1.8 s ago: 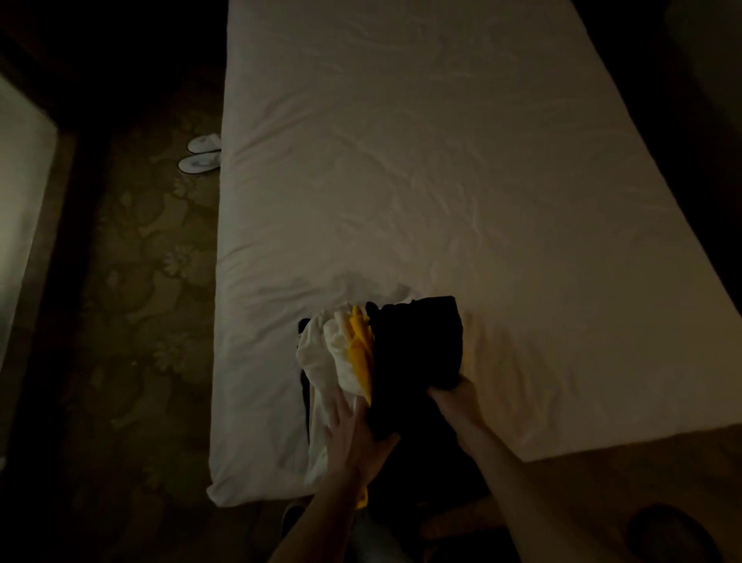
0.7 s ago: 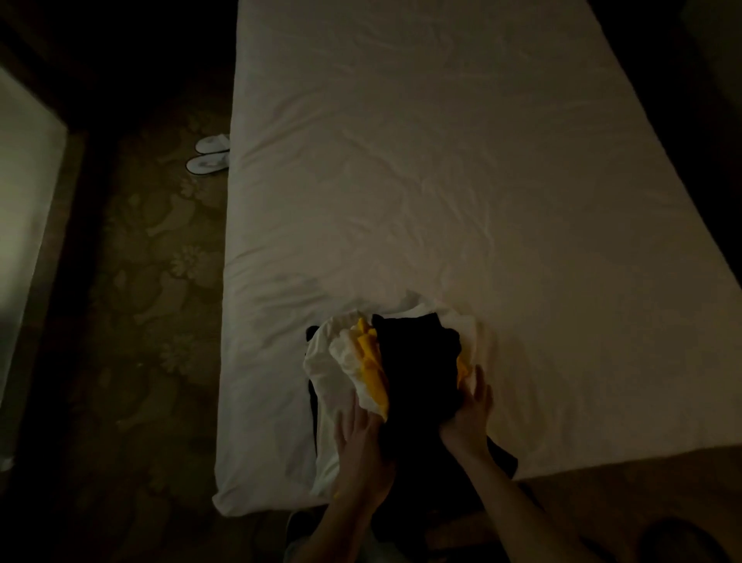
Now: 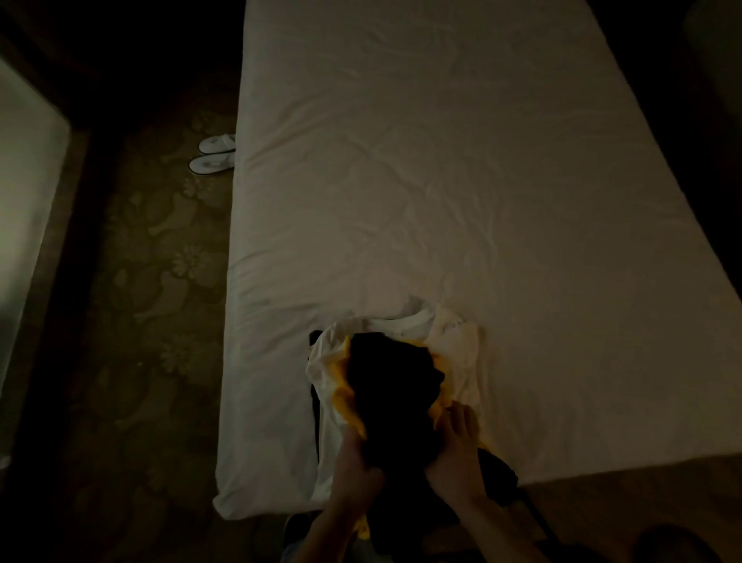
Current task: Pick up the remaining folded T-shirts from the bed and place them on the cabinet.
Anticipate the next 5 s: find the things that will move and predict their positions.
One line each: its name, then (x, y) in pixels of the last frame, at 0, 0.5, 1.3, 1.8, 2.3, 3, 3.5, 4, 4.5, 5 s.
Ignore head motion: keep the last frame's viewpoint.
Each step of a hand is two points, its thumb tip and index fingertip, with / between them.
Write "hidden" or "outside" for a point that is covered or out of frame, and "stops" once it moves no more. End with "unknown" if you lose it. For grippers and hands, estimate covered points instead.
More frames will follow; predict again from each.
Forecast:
stack of folded T-shirts with black top: (400, 432) (411, 456) (408, 469) (384, 529) (386, 510) (403, 526) (377, 464) (356, 467) (346, 496) (305, 509)
left hand: (397, 458)/(380, 424) (396, 462)/(393, 440) (375, 478)/(348, 422) outside/(293, 458) (276, 517)/(284, 424) (310, 469)/(314, 472) (317, 459)/(311, 441) (321, 457)/(314, 442) (291, 501)/(297, 488) (245, 522)/(250, 488)
right hand: (420, 440)/(424, 410) (433, 462)/(442, 422) (453, 430)/(466, 388) (446, 462)/(462, 410) (449, 445)/(472, 363) (452, 460)/(442, 439) (426, 435)/(425, 408) (393, 443)/(410, 411) (385, 488)/(385, 469) (356, 467)/(364, 470)

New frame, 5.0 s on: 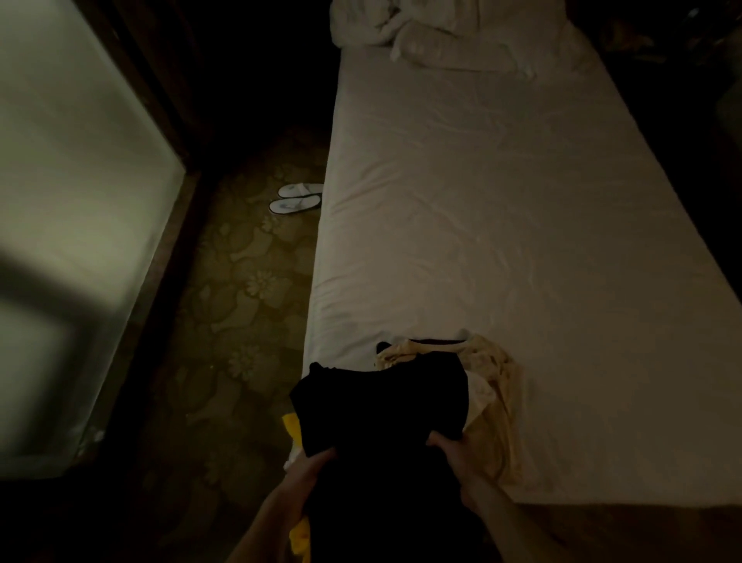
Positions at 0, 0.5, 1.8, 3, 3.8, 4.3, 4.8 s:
stack of folded T-shirts with black top: (386, 462) (423, 443) (279, 416) hidden hidden hidden hidden
left hand: (350, 456)/(346, 442) (385, 443)/(384, 427) (201, 429)/(191, 398) unknown
right hand: (423, 441)/(429, 442) (457, 419)/(462, 417) (331, 350)/(335, 335) outside unknown

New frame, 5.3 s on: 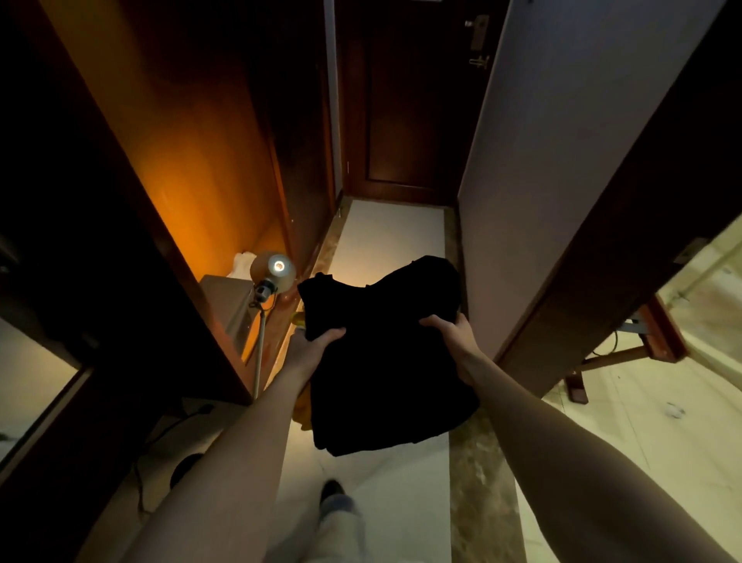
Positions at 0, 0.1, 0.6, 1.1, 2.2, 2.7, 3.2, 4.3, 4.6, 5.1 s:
stack of folded T-shirts with black top: (385, 360) (377, 330) (365, 253) (361, 200) (271, 171) (259, 198) (258, 248) (253, 271) stops
left hand: (339, 328)/(333, 323) (337, 299)/(332, 298) (329, 217)/(313, 230) (333, 174)/(320, 188) (250, 153)/(243, 173) (247, 190)/(243, 200) (241, 249)/(239, 248) (253, 265)/(244, 263) (248, 270)/(227, 268) (247, 270)/(224, 277)
right hand: (424, 319)/(435, 314) (414, 290)/(424, 289) (393, 216)/(402, 219) (378, 162)/(385, 168) (271, 149)/(270, 153) (256, 180)/(253, 181) (254, 228)/(256, 228) (249, 262)/(237, 256) (246, 264)/(235, 259) (245, 270)/(236, 264)

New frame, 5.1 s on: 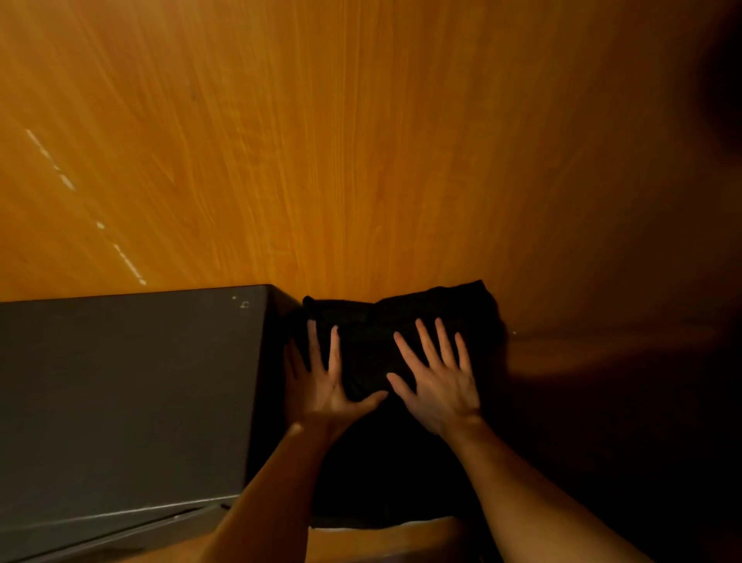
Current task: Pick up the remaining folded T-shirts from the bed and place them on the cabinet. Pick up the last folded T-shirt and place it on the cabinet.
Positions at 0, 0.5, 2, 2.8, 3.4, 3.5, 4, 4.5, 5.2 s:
left hand: (384, 389)/(333, 330) (411, 387)/(347, 289) unknown
right hand: (391, 375)/(402, 335) (409, 342)/(418, 301) unknown

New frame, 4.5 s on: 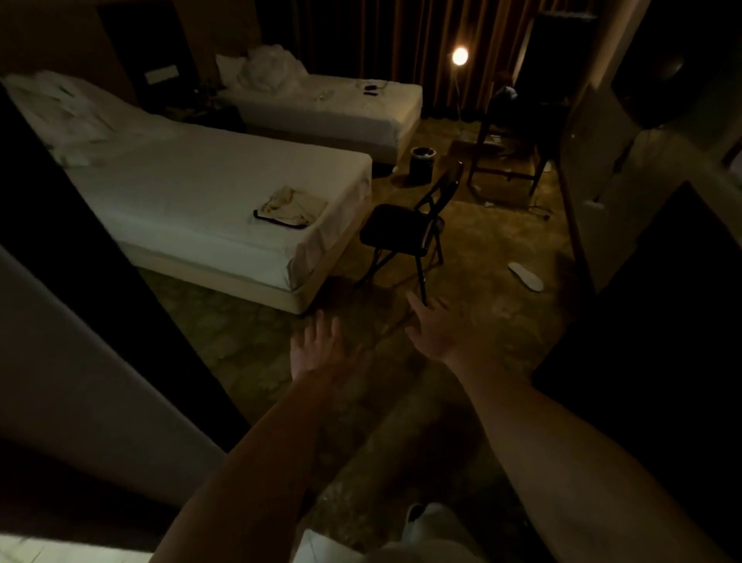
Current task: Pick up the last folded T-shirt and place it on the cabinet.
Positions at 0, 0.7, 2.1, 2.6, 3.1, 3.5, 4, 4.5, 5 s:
folded beige T-shirt with dark layer beneath: (291, 208) (291, 208) (291, 208) (291, 208) (293, 207) (294, 214) (280, 185) (249, 159) (259, 196)
left hand: (362, 344)/(335, 314) (339, 246)/(311, 235) (296, 164)/(275, 167) (285, 180)/(266, 183) (283, 201)/(278, 221) (281, 207)/(275, 216) (270, 177)/(258, 185) (242, 153)/(228, 159) (267, 186)/(250, 199)
right hand: (409, 322)/(411, 287) (366, 220)/(361, 198) (310, 153)/(302, 142) (297, 164)/(292, 157) (297, 193)/(301, 188) (293, 201)/(297, 200) (277, 167)/(277, 171) (243, 136)/(241, 142) (241, 166)/(232, 178)

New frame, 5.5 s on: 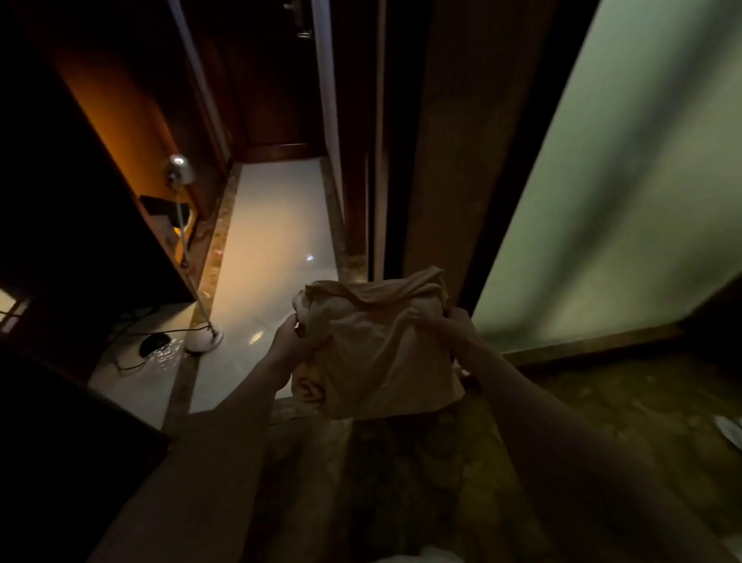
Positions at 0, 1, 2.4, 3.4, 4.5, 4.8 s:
folded beige T-shirt with dark layer beneath: (374, 346) (247, 227) (230, 126) (214, 101) (151, 116) (155, 136)
left hand: (336, 332)/(316, 315) (215, 220)/(196, 217) (211, 117)/(201, 117) (196, 94)/(180, 99) (140, 112)/(129, 120) (140, 130)/(133, 141)
right hand: (412, 319)/(422, 315) (261, 195)/(272, 200) (239, 105)/(246, 110) (216, 80)/(223, 85) (147, 98)/(147, 102) (148, 122)/(147, 125)

